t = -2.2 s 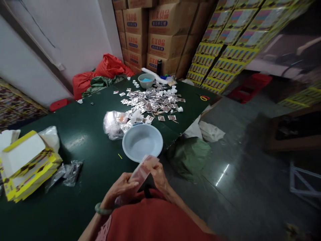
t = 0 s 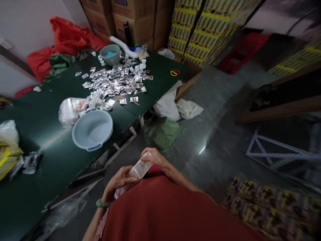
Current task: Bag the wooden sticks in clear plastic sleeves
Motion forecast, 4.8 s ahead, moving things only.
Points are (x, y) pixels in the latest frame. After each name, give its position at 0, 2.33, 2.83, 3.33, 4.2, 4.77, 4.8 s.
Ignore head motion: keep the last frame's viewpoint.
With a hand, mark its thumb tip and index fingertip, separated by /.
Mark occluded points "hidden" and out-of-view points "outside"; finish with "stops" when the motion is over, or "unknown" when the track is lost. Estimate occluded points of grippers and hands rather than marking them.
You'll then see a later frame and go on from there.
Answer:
stack of clear plastic sleeves: (134, 174) (149, 229) hidden hidden outside outside outside
left hand: (137, 179)/(136, 177) (145, 222)/(144, 226) unknown
right hand: (141, 160)/(142, 157) (177, 144)/(178, 143) (129, 189)/(131, 184) outside/(64, 233) outside outside outside

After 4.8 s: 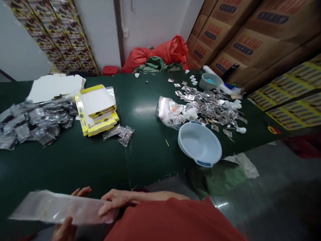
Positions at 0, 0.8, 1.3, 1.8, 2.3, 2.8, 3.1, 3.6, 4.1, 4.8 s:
stack of clear plastic sleeves: (65, 209) (69, 184) outside outside hidden hidden hidden hidden hidden hidden
left hand: (76, 206)/(76, 192) (63, 176)/(71, 174) outside/(3, 199) outside unknown
right hand: (99, 217)/(101, 213) (86, 192)/(90, 195) (6, 228)/(19, 233) outside outside unknown

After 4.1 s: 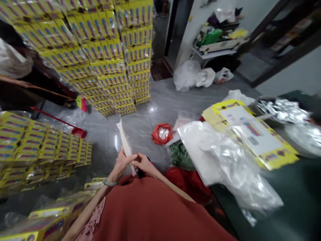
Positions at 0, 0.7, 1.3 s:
stack of clear plastic sleeves: (126, 147) (113, 121) (75, 111)
left hand: (137, 155)/(130, 151) (119, 122)/(116, 121) (80, 108)/(80, 112)
right hand: (130, 163)/(135, 161) (116, 129)/(119, 131) (89, 114)/(94, 118)

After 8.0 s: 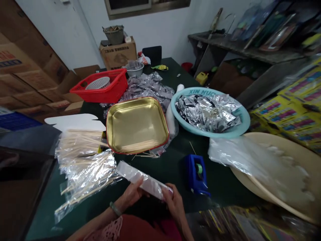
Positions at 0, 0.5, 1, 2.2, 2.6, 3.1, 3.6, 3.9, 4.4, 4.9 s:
stack of clear plastic sleeves: (144, 181) (146, 181) (146, 183) (142, 184) (129, 190) (109, 192) (104, 195) (106, 195) (108, 190) (107, 189)
left hand: (143, 176)/(147, 178) (142, 175)/(145, 178) (141, 177)/(145, 179) (142, 182)/(146, 177) (127, 184)/(131, 181) (103, 193)/(108, 183) (104, 200)/(109, 197) (107, 219)/(111, 216) (123, 193)/(129, 187) (125, 191)/(128, 185)
right hand: (163, 187)/(163, 186) (162, 187)/(164, 186) (161, 188)/(165, 187) (160, 191)/(166, 181) (151, 200)/(158, 183) (133, 203)/(137, 204) (128, 192)/(130, 197) (131, 186)/(132, 192) (132, 182)/(134, 189) (131, 181)/(135, 187)

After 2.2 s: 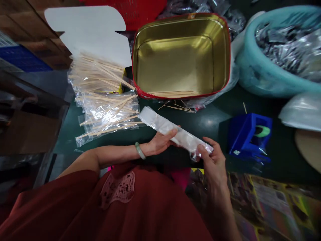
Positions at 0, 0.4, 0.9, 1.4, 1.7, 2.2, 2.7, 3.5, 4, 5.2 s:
stack of clear plastic sleeves: (175, 133) (160, 135) (132, 134) (127, 135) (129, 135) stops
pair of long wooden sticks: (172, 93) (172, 93) (172, 93) (172, 93) (172, 93) (172, 93) (172, 93) (169, 92) (171, 83) (177, 65)
left hand: (179, 128)/(181, 127) (158, 127)/(164, 126) (128, 131)/(133, 124) (129, 138)/(133, 137) (134, 154)/(138, 153) (147, 138)/(153, 135) (151, 136)/(153, 133) (148, 138)/(153, 139) (148, 138)/(146, 140) unknown
right hand: (198, 144)/(202, 138) (189, 149)/(197, 136) (169, 146)/(167, 151) (156, 137)/(157, 143) (158, 134)/(158, 140) (158, 131)/(161, 137) (157, 129)/(162, 136) (171, 93)/(168, 95) (173, 85)/(172, 89) (178, 60)/(173, 66)

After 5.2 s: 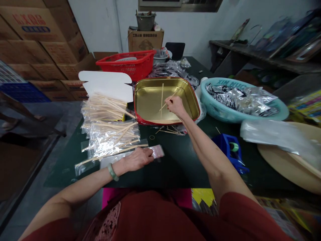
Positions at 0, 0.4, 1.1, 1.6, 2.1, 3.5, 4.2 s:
pair of long wooden sticks: (166, 103) (153, 102) (149, 103) (214, 107) (186, 141) (171, 148) (223, 130)
single clear plastic sleeve: hidden hidden hidden hidden (135, 153) (133, 155) (147, 156)
right hand: (166, 100)/(164, 103) (152, 106)/(154, 108) (151, 110)/(151, 106) (195, 120)/(194, 122) (168, 145)/(167, 146) (154, 151)/(153, 152) (183, 146)/(183, 145)

